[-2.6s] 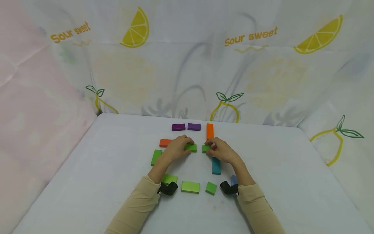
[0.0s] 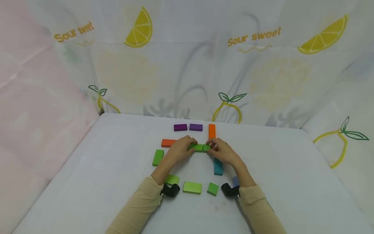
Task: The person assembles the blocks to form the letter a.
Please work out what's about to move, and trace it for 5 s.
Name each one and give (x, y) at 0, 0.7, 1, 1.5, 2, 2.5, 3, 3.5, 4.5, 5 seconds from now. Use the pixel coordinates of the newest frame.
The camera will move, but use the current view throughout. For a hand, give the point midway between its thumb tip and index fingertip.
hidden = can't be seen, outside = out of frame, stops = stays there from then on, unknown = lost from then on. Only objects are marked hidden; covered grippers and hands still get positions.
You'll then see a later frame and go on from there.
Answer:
right hand: (204, 148) (205, 149) (204, 149) (204, 149) (205, 149) (205, 148) (214, 139) (213, 130) (207, 129) (208, 130)

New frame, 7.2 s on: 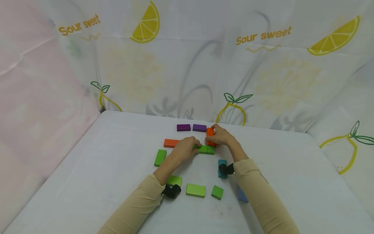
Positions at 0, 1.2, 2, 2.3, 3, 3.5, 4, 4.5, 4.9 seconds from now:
right hand: (206, 134) (204, 135) (204, 135) (205, 142) (206, 144) stops

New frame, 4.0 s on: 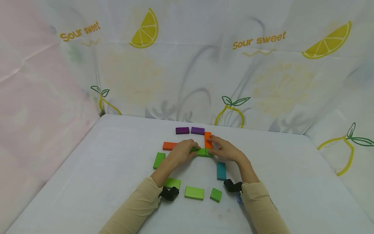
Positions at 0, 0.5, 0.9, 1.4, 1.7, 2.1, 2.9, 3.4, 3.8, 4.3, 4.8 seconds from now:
left hand: (195, 153) (196, 152) (197, 151) (197, 147) (195, 141) (195, 135) (196, 131) (195, 131) stops

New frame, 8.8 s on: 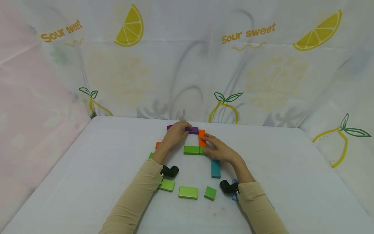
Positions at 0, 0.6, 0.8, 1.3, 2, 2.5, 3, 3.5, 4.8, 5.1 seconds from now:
left hand: (187, 131) (186, 130) (186, 131) (186, 130) (174, 128) (174, 128) (175, 129) stops

